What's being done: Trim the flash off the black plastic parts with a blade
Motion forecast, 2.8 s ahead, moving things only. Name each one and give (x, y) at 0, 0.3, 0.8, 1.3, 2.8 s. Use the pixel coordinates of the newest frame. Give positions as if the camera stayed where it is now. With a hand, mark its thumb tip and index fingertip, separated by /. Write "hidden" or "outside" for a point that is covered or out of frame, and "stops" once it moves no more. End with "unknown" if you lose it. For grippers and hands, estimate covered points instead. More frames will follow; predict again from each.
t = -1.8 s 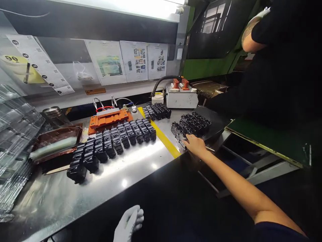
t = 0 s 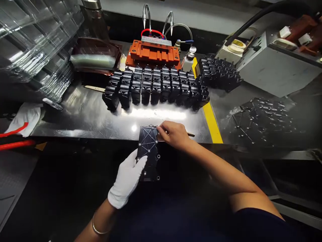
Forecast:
slim metal trimming knife: (176, 132) (177, 131) (176, 133) (178, 139) (176, 142)
right hand: (158, 127)/(161, 130) (158, 126)/(163, 130) (158, 132)/(162, 136) (159, 139)/(166, 143) (160, 141)/(165, 144)

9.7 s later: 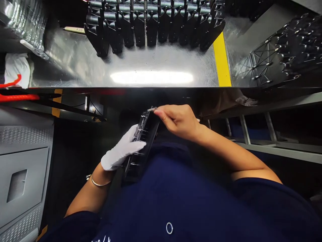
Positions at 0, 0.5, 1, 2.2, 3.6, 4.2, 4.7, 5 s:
black molded plastic housing: (141, 145) (143, 127) (145, 132) (145, 135) (146, 140) (149, 139) (144, 111) (132, 121)
slim metal trimming knife: (177, 115) (181, 114) (184, 121) (184, 125) (179, 122) (181, 129) (176, 114) (169, 114)
left hand: (147, 142)/(148, 127) (146, 136)/(130, 118) (147, 143)/(135, 128) (144, 142)/(139, 130) (144, 139)/(147, 130) (145, 139)/(146, 126) (134, 117)/(125, 107) (134, 119)/(136, 113)
right hand: (155, 112)/(159, 120) (157, 125)/(166, 119) (161, 140)/(175, 130) (166, 127)/(171, 133) (159, 146)/(170, 129) (170, 152)/(182, 139) (158, 112)/(160, 117) (161, 111)/(154, 111)

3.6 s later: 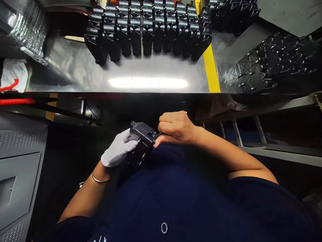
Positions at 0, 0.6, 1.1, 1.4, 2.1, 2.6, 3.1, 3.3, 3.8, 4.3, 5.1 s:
black molded plastic housing: (141, 143) (145, 142) (140, 115) (128, 125) (134, 134) (133, 130) (133, 129) (133, 130) (134, 129) (141, 125) (121, 124)
slim metal trimming knife: (173, 125) (174, 132) (170, 118) (163, 118) (163, 117) (162, 125) (167, 141) (169, 136) (169, 133) (183, 116) (163, 116)
left hand: (140, 141)/(143, 133) (141, 142)/(142, 130) (130, 120)/(122, 111) (130, 123)/(132, 117) (134, 129)/(138, 125) (136, 131)/(139, 127) (139, 141)/(140, 124) (139, 135)/(141, 125) (137, 130)/(139, 129) unknown
right hand: (153, 148)/(164, 132) (163, 153)/(176, 142) (153, 116)/(155, 121) (156, 115)/(149, 115) (158, 115)/(160, 120) (154, 123)/(155, 127) (155, 163)/(165, 149) (154, 154)/(164, 143) (153, 144)/(165, 139) (167, 128)/(165, 111) (154, 116)/(155, 118)

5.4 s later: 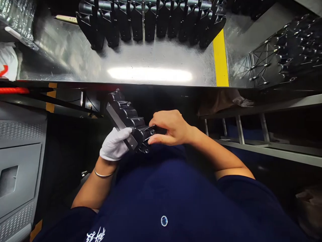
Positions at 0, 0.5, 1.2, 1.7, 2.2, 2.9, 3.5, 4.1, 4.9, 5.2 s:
black molded plastic housing: (128, 122) (131, 121) (137, 128) (129, 116) (134, 118) (131, 120) (126, 124) (104, 118) (115, 119) (115, 119)
slim metal trimming knife: (165, 128) (168, 120) (172, 111) (159, 108) (160, 111) (165, 119) (169, 114) (165, 129) (170, 122) (171, 123)
left hand: (133, 128)/(130, 121) (132, 121)/(133, 118) (134, 123)/(136, 118) (124, 116)/(123, 108) (125, 116)/(127, 111) (129, 119)/(128, 115) (136, 129)/(129, 129) (134, 124)/(127, 114) (138, 124)/(135, 121) (138, 123)/(135, 118)
right hand: (148, 140)/(153, 131) (148, 127)/(158, 124) (155, 126)/(165, 127) (152, 109)/(147, 113) (156, 106)/(150, 110) (154, 119)/(150, 120) (164, 106)/(159, 110) (151, 127)/(151, 135) (155, 120)/(154, 124) (153, 121)/(156, 128)

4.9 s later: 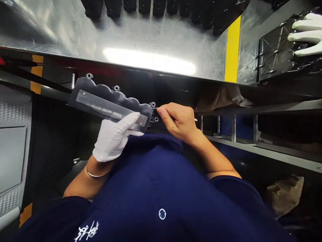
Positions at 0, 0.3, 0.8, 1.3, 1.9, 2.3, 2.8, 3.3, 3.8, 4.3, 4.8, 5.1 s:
black molded plastic housing: (113, 106) (113, 105) (110, 104) (115, 105) (139, 117) (140, 114) (142, 112) (162, 107) (143, 124) (147, 136) (145, 126) (146, 128)
slim metal trimming knife: (174, 114) (175, 115) (174, 115) (175, 117) (186, 113) (182, 111) (184, 107) (187, 110) (172, 111) (163, 114) (167, 119) (165, 118)
left hand: (139, 113)/(135, 110) (139, 112)/(136, 106) (139, 112)/(135, 102) (140, 116)/(135, 110) (145, 119)/(146, 121) (144, 115)/(144, 118) (145, 113)/(146, 113) (146, 104)/(149, 115) (142, 108)/(137, 117) (152, 121)/(145, 129) (143, 112)/(140, 119) (145, 113)/(141, 121)
right hand: (158, 110)/(156, 115) (156, 111)/(158, 119) (158, 110)/(157, 117) (156, 120)/(160, 125) (156, 141)/(168, 122) (156, 136)/(168, 120) (159, 136)/(175, 121) (157, 124)/(162, 98) (160, 109)/(155, 108) (153, 114)/(152, 116) (157, 116)/(156, 125) (156, 117)/(156, 125)

